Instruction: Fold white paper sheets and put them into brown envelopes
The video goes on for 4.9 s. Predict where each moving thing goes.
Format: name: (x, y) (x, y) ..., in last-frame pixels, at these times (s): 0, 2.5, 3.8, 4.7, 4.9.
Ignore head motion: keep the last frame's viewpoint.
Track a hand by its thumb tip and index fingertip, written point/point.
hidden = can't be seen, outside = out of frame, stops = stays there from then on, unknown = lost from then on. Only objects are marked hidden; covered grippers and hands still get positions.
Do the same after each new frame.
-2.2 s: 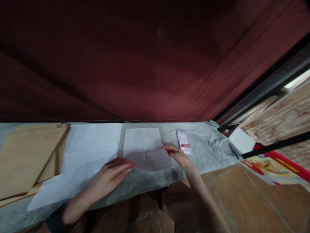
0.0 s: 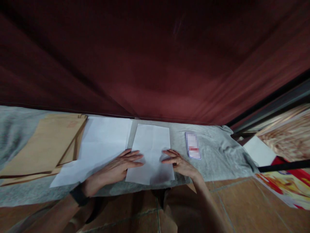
white paper sheet: (151, 153) (155, 142) (153, 140) stops
left hand: (129, 169)/(143, 166) (142, 146)/(136, 153) (140, 141)/(140, 132) (148, 145)/(144, 135) (147, 145)/(143, 135)
right hand: (170, 166)/(163, 163) (167, 148)/(168, 153) (152, 143)/(152, 134) (162, 142)/(164, 134) (167, 141)/(170, 135)

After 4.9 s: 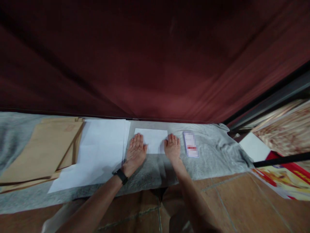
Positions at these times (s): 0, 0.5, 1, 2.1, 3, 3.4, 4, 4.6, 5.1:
white paper sheet: (151, 141) (152, 141) (151, 141) (152, 140) (151, 142) (151, 149) stops
left hand: (145, 146)/(142, 136) (144, 146)/(145, 138) (150, 140)/(148, 132) (141, 140)/(138, 129) (145, 146)/(143, 137) (142, 148)/(144, 138) (156, 149)/(153, 139) (145, 149)/(142, 138) (150, 153)/(151, 142)
right hand: (165, 141)/(168, 135) (148, 139)/(147, 134) (153, 141)/(153, 133) (146, 155)/(147, 142) (151, 152)/(146, 160) (155, 146)/(154, 138) (154, 150)/(153, 140) (163, 147)/(166, 139) (152, 150)/(152, 140)

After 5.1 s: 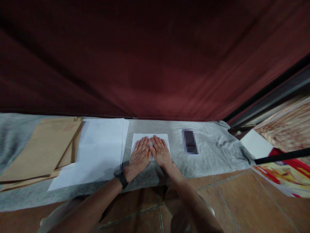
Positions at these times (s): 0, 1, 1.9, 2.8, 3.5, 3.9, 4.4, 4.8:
white paper sheet: (151, 147) (151, 147) (151, 147) (157, 136) (153, 152) (153, 154) (153, 152) (150, 149)
left hand: (149, 152)/(150, 141) (149, 152)/(151, 143) (144, 157)/(147, 147) (147, 144)/(147, 142) (146, 164)/(145, 154) (147, 167)/(146, 156) (144, 161)/(145, 154) (139, 160)/(143, 155)
right hand: (151, 148)/(151, 139) (153, 149)/(152, 140) (167, 144)/(168, 142) (159, 146)/(161, 145) (148, 155)/(145, 147) (147, 148)/(145, 140) (162, 143)/(156, 136) (159, 159)/(154, 152)

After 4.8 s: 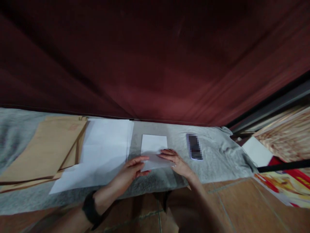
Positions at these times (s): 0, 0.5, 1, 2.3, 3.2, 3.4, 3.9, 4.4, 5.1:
left hand: (147, 164)/(149, 159) (145, 171)/(153, 167) (144, 156)/(142, 161) (154, 162)/(156, 151) (151, 163)/(153, 150) (149, 160)/(150, 147) (145, 156)/(145, 145) stops
right hand: (164, 163)/(159, 156) (166, 166)/(164, 164) (167, 151)/(168, 157) (164, 145)/(166, 147) (150, 150)/(148, 143) (149, 151)/(148, 143) (157, 149)/(158, 140) (158, 149)/(158, 140) (158, 152)/(159, 142)

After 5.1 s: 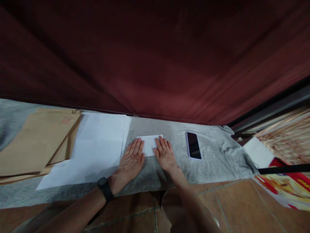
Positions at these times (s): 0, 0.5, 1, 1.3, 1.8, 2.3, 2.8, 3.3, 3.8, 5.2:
white paper sheet: (150, 146) (151, 145) (152, 145) (154, 144) (154, 141) (149, 145) (148, 145) (149, 146) (149, 145) (151, 145)
left hand: (142, 155)/(143, 142) (141, 152)/(142, 142) (140, 147)/(138, 139) (144, 146)/(142, 140) (147, 144)/(145, 137) unknown
right hand: (155, 150)/(156, 140) (149, 161)/(150, 146) (147, 160)/(147, 148) (149, 157)/(148, 146) (165, 142)/(161, 142) (155, 147)/(152, 140) (151, 155)/(149, 143) (157, 150)/(159, 140) (162, 148)/(163, 139) (158, 147)/(159, 138)

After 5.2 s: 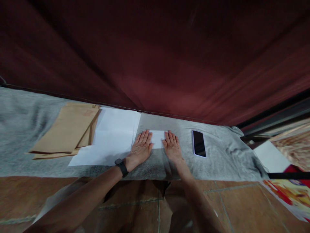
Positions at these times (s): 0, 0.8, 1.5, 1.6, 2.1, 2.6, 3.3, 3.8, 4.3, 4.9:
white paper sheet: (158, 139) (157, 139) (171, 130) (169, 133) (164, 138) (157, 139) (155, 142) (159, 134) (155, 146) (155, 135)
left hand: (151, 144)/(151, 134) (149, 145)/(148, 134) (153, 146)/(161, 136) (153, 146)/(160, 137) (151, 139)/(156, 139) (148, 142)/(151, 139) (148, 145)/(147, 143) (153, 141)/(149, 140) (151, 134)/(147, 136) (147, 133)/(142, 132)
right hand: (164, 142)/(166, 133) (168, 139)/(167, 139) (176, 137)/(173, 135) (169, 140)/(165, 138) (161, 149)/(154, 146) (151, 156)/(147, 145) (163, 143)/(165, 134) (167, 136)/(165, 136) (161, 145)/(160, 146) (166, 139)/(167, 139)

